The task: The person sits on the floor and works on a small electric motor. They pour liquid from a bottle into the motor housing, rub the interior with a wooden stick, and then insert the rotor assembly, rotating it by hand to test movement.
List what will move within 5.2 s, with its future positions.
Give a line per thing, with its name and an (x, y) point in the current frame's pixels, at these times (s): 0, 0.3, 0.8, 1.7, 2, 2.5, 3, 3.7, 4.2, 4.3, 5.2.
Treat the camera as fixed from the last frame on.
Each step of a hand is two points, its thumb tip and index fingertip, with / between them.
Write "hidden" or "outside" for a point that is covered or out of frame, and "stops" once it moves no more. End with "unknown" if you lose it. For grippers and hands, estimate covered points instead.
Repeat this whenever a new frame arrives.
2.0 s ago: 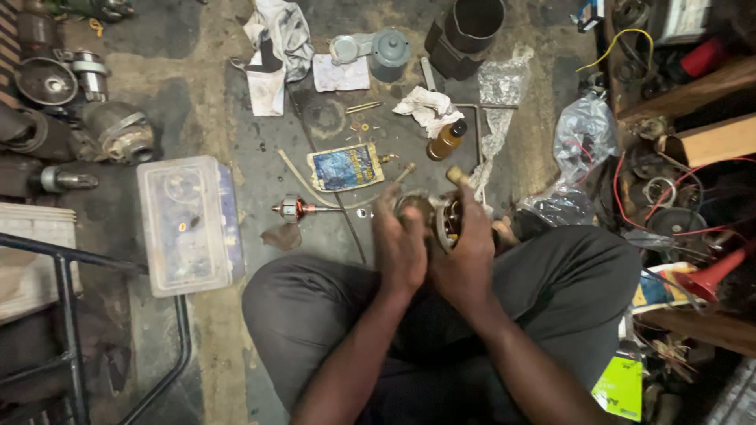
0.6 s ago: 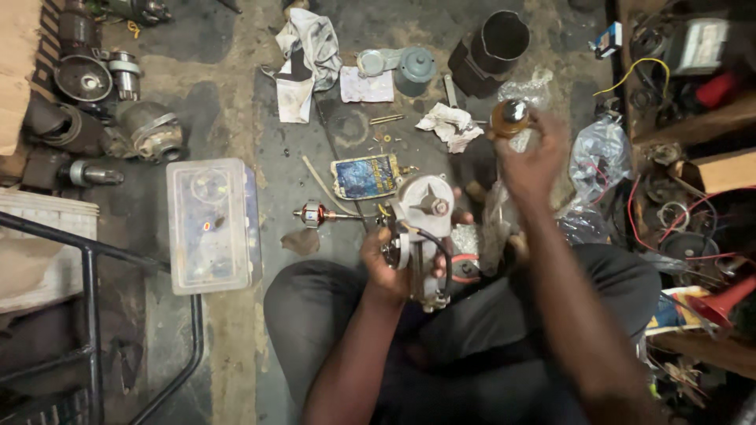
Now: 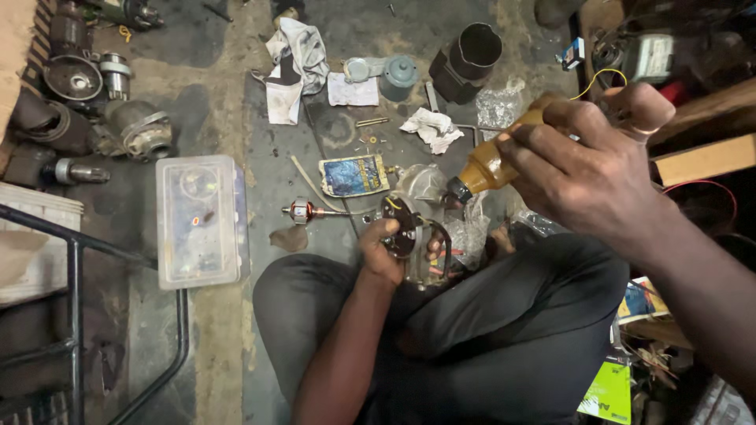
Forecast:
amber oil bottle with black cap: (502, 157) (501, 165) (500, 172) (501, 170) (500, 170) (500, 168) (495, 172) (488, 166) (481, 164) (481, 160) (493, 166)
left hand: (390, 226)/(420, 219) (392, 227)/(426, 220) (398, 227)/(431, 225) (399, 223)/(430, 219) (401, 224)/(433, 220) (390, 221)/(439, 214) (385, 214)/(440, 207) (387, 211)/(439, 196) (390, 208)/(446, 188) (390, 207)/(450, 186) (391, 211)/(454, 193)
right hand: (520, 160)/(505, 134) (532, 167)/(514, 146) (534, 174)/(512, 156) (537, 168)/(524, 159) (530, 154)/(527, 156) (537, 163)/(540, 168) (526, 157)/(543, 174) (512, 157)/(536, 175) (519, 155)/(534, 174) (521, 155)/(523, 161) (515, 155)/(532, 163)

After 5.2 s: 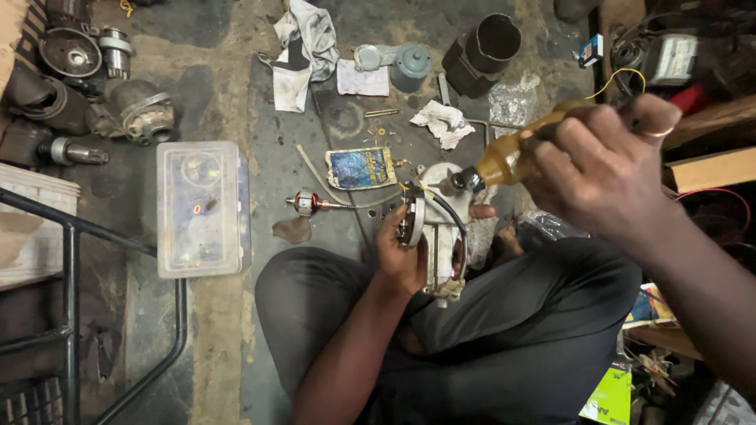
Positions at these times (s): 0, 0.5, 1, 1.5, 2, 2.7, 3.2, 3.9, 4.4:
silver motor gear housing with black cable: (437, 229) (432, 229) (402, 209) (411, 204) (427, 210) (489, 231) (533, 220) (479, 263) (471, 256)
amber oil bottle with black cap: (515, 155) (517, 145) (452, 184) (450, 174) stops
left hand: (401, 201)/(466, 184) (398, 211)/(455, 197) (362, 200)/(392, 185) (371, 199)/(426, 161) (398, 216)/(444, 158) (478, 248)/(493, 197) (477, 222)/(465, 194) (436, 246)/(460, 206) (434, 214)/(461, 185)
right hand: (533, 146)/(551, 154) (511, 156)/(529, 145) (448, 187)/(451, 177) (439, 353)/(430, 355) outside/(400, 412) (521, 287)/(524, 241) (561, 255)/(540, 227) (512, 292)/(511, 246) (500, 286)/(506, 246)

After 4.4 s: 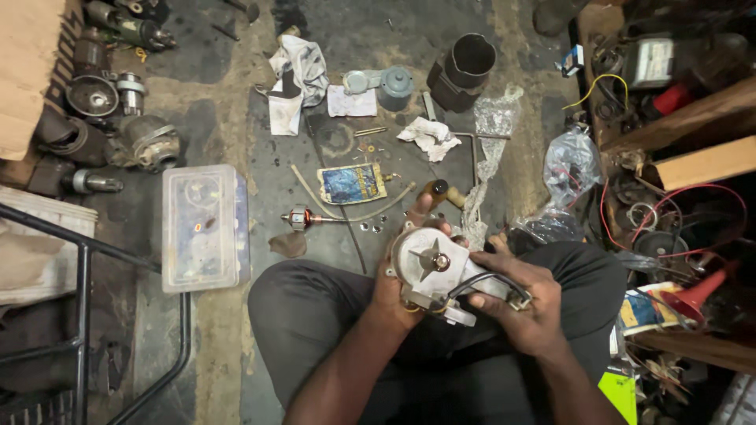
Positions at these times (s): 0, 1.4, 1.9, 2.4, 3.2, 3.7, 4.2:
silver motor gear housing with black cable: (442, 270) (442, 249) (437, 248) (427, 259) (434, 245) (444, 244) (432, 252)
left hand: (404, 231)/(430, 202) (407, 231)/(418, 215) (404, 228)/(408, 202) (393, 239)/(404, 212) (404, 232)/(415, 217) (436, 251)/(429, 233) (412, 227)/(416, 213)
right hand: (472, 300)/(478, 259) (472, 284)/(473, 252) (468, 278)/(465, 247) (459, 291)/(457, 258) (465, 265)/(458, 243) (478, 269)/(472, 244) (466, 278)/(459, 252)

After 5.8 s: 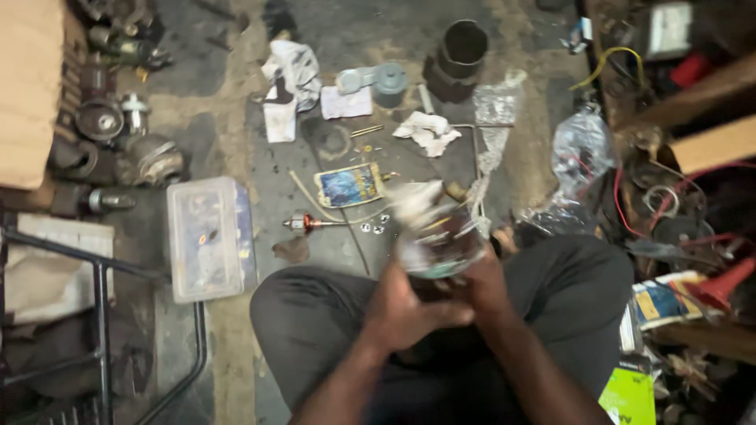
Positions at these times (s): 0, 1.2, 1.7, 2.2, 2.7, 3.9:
silver motor gear housing with black cable: (435, 236) (315, 221) (345, 209) (378, 222) (380, 222) (398, 235)
thin tool with round wooden handle: hidden hidden (467, 180) (445, 203) (416, 219) (430, 236)
left hand: (452, 301)/(437, 242) (324, 241)/(286, 228) (346, 228)/(311, 204) (360, 238)/(341, 211) (356, 240)/(350, 212) (372, 239)/(369, 212)

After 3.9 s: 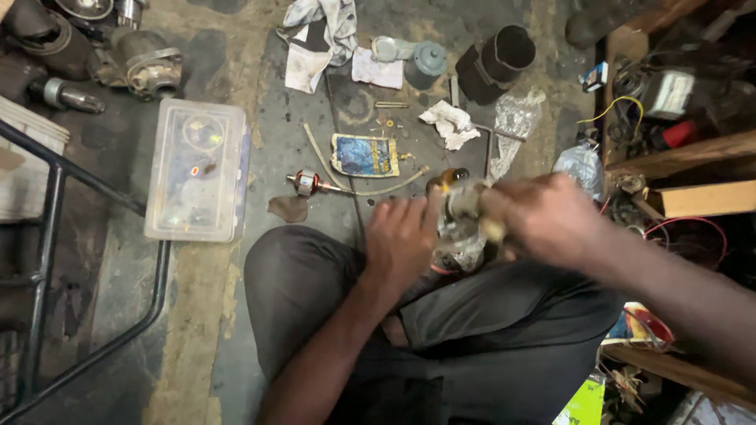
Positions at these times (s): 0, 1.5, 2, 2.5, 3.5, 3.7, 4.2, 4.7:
silver motor gear housing with black cable: (456, 215) (462, 210) (464, 214) (458, 229) (427, 216) (433, 214) (462, 225) (465, 232)
thin tool with round wooden handle: (489, 224) (501, 245) (502, 250) (493, 267) (600, 202) (601, 206) (531, 237) (520, 235)
left hand: (425, 213)/(433, 185) (431, 222)/(438, 192) (438, 227)/(439, 192) (435, 243)/(440, 200) (400, 204)/(424, 214) (431, 229)/(427, 211) (459, 246)/(432, 195) (426, 233)/(439, 200)
right hand: (505, 237)/(490, 214) (510, 262)/(512, 237) (511, 256)/(511, 233) (509, 257)/(500, 233) (559, 204)/(586, 203) (564, 209)/(586, 208) (538, 248)/(533, 222) (522, 247)/(523, 217)

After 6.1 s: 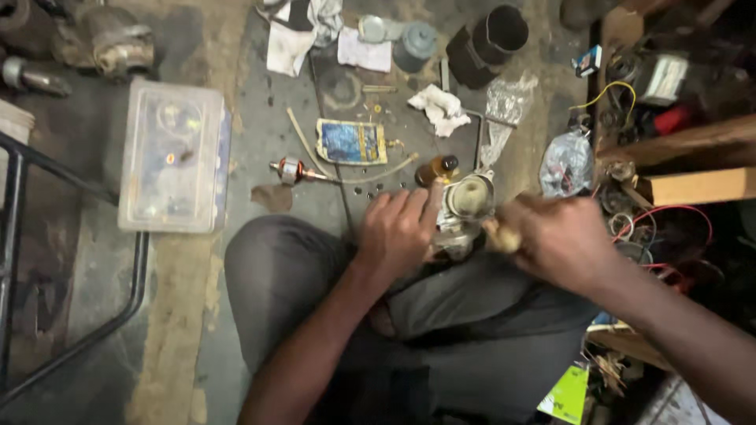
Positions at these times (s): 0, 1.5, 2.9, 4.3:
silver motor gear housing with black cable: (461, 210) (456, 216) (444, 200) (461, 223)
thin tool with round wooden handle: (501, 235) (506, 219) (483, 215) (505, 213)
left hand: (430, 227)/(442, 194) (431, 226)/(434, 187) (435, 245)/(424, 180) (430, 230)/(437, 190)
right hand: (508, 249)/(508, 218) (507, 243)/(509, 213) (494, 233)/(483, 189) (497, 238)/(503, 202)

